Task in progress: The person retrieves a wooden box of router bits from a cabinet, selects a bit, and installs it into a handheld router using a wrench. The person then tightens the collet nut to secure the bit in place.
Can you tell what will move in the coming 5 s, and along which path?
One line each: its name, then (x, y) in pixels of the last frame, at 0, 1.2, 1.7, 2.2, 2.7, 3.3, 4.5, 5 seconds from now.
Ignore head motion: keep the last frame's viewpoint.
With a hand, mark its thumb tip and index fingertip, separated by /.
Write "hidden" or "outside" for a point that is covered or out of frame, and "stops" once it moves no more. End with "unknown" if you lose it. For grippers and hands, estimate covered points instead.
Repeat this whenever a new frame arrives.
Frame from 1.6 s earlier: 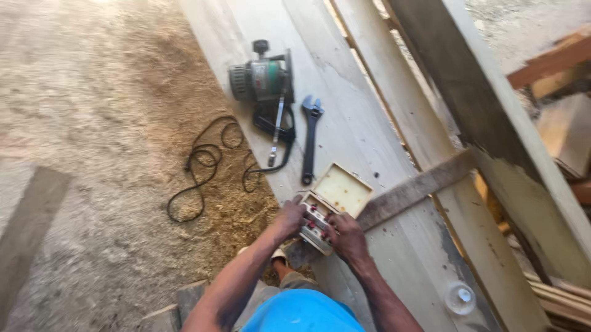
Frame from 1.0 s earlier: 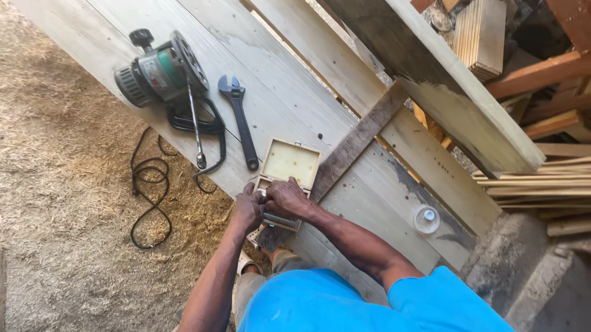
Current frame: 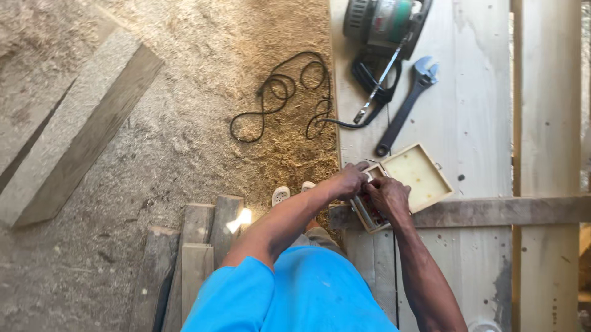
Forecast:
red router bit with dark tip: hidden hidden hidden hidden (367, 187) (346, 201) (359, 234) (355, 230)
slim orange-red router bit: hidden hidden hidden hidden (390, 192) (395, 201) (371, 239) (374, 242)
left hand: (365, 186)/(365, 186) (371, 191)/(374, 189) (375, 192)/(375, 188) (378, 190)/(376, 188) (362, 190)/(365, 180) (345, 208)/(347, 202) (354, 241)/(359, 231) (353, 239)/(356, 228)
right hand: (367, 185)/(369, 187) (375, 185)/(376, 188) (376, 187)/(380, 191) (380, 188)/(381, 192) (401, 191)/(398, 194) (389, 218)/(387, 206) (362, 248)/(371, 230) (369, 247)/(374, 232)

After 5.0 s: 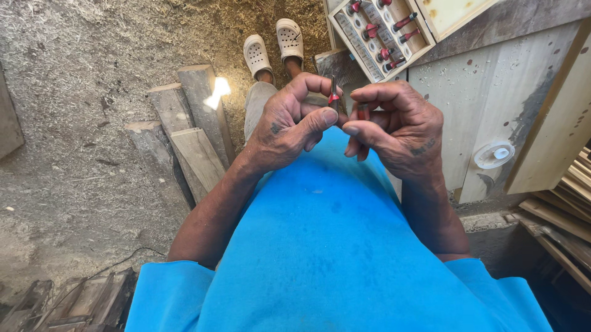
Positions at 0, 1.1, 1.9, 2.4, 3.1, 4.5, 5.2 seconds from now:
red router bit with dark tip: (333, 99) (333, 90) (329, 112) hidden hidden hidden hidden
slim orange-red router bit: (362, 113) hidden hidden hidden hidden (411, 147) (421, 167)
red router bit with steel shank: (393, 65) (393, 65) (393, 65) (393, 65) (376, 39) (390, 137) (396, 164)
left hand: (330, 114)/(334, 94) (332, 99)/(327, 84) (333, 120)/(326, 109) (346, 86)/(341, 79) (381, 49)/(377, 26) (399, 150)/(411, 142) (403, 178)/(409, 165)
right hand: (356, 122)/(361, 96) (366, 93)/(359, 77) (336, 117)/(338, 110) (396, 72)/(397, 72) (389, 44)/(387, 47) (406, 148)/(417, 146) (408, 171)/(422, 168)

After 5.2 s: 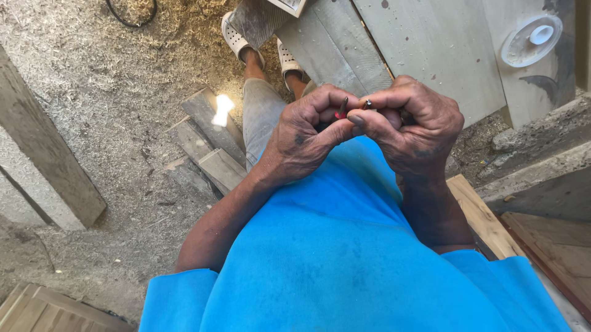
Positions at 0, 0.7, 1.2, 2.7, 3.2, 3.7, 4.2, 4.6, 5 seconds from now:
slim orange-red router bit: (367, 104) (361, 100) (335, 105) hidden hidden hidden hidden hidden hidden
red router bit with steel shank: (342, 113) (339, 111) (354, 110) hidden (325, 48) (322, 52) (353, 33) (343, 44) (331, 52)
dark metal collet nut: hidden hidden hidden (378, 79) (332, 71) (292, 60) (317, 28) (297, 35) (269, 74)
left hand: (355, 126)/(360, 107) (351, 122)/(362, 112) (347, 117)/(358, 118) (303, 75)/(312, 80) (265, 44)/(282, 47) (282, 27)/(305, 28) outside (281, 1)/outside (269, 30)/(283, 51)
right hand: (353, 115)/(369, 104) (355, 111)/(366, 104) (373, 93)/(359, 94) (381, 54)/(374, 63) (346, 42)/(331, 57) (340, 45)/(329, 48) (373, 24)/(375, 23) (330, 58)/(345, 42) (331, 56)/(333, 50)

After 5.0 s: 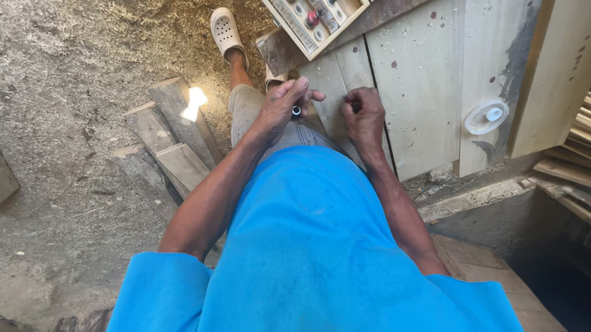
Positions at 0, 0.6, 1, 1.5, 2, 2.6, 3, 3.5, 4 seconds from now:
wooden router bit box: (316, 20) (316, 20) (316, 20) (316, 20) (316, 20) outside outside outside (359, 151)
red router bit with dark tip: hidden (284, 87) (279, 73) (276, 69) (283, 62) (272, 47) hidden hidden hidden
slim orange-red router bit: hidden hidden (293, 63) (292, 60) (294, 54) (282, 41) hidden hidden hidden
red router bit with steel shank: (355, 105) (347, 51) (323, 28) (317, 26) (317, 30) (318, 25) (318, 25) hidden hidden
left hand: (307, 74)/(312, 92) (303, 81)/(305, 67) (293, 69)/(293, 52) (302, 69)/(293, 52) (305, 61)/(291, 51) (295, 47)/(282, 26) (272, 14)/outside (260, 73)/(261, 65) (323, 147)/(321, 147)
right hand: (345, 101)/(349, 97) (345, 62)/(349, 58) (340, 32)/(340, 26) (333, 30)/(334, 25) (335, 25)/(338, 26) outside (349, 21)/(366, 8) (272, 42)/outside (344, 187)/(382, 167)

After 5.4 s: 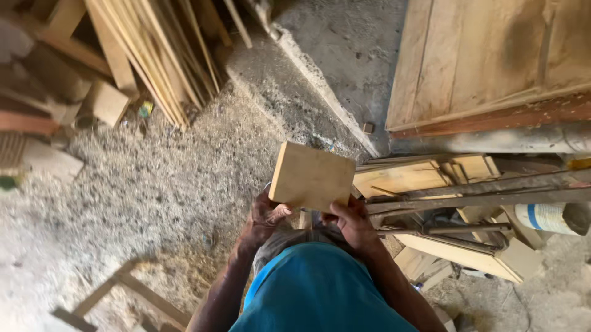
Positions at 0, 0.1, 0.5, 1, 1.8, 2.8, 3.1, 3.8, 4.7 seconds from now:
wooden router bit box: (312, 177) (327, 144) (404, 6) outside outside outside outside hidden hidden
dark metal collet nut: hidden hidden hidden hidden hidden hidden hidden (408, 62) (314, 223)
left hand: (288, 202)/(290, 186) (295, 172)/(299, 163) (294, 52)/(308, 72) outside outside outside outside (414, 105)/(381, 93) (328, 236)/(317, 241)
right hand: (337, 204)/(328, 194) (353, 172)/(339, 168) (423, 29)/(406, 28) outside outside outside outside outside/(305, 8) (315, 211)/(316, 229)

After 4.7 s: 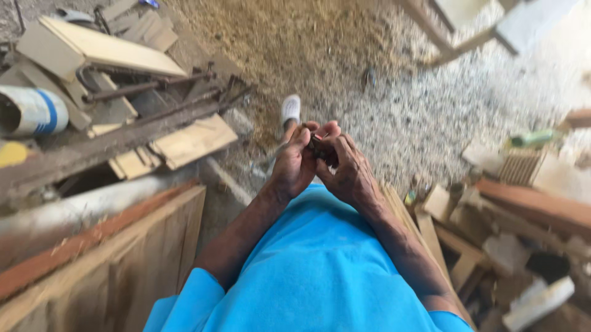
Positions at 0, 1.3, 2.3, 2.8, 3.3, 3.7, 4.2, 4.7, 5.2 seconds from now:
dark metal collet nut: (316, 144) hidden outside outside outside outside outside outside outside
left hand: (302, 129)/(314, 125) outside outside outside outside outside outside outside outside
right hand: (320, 160)/(320, 143) outside outside outside outside outside outside outside outside

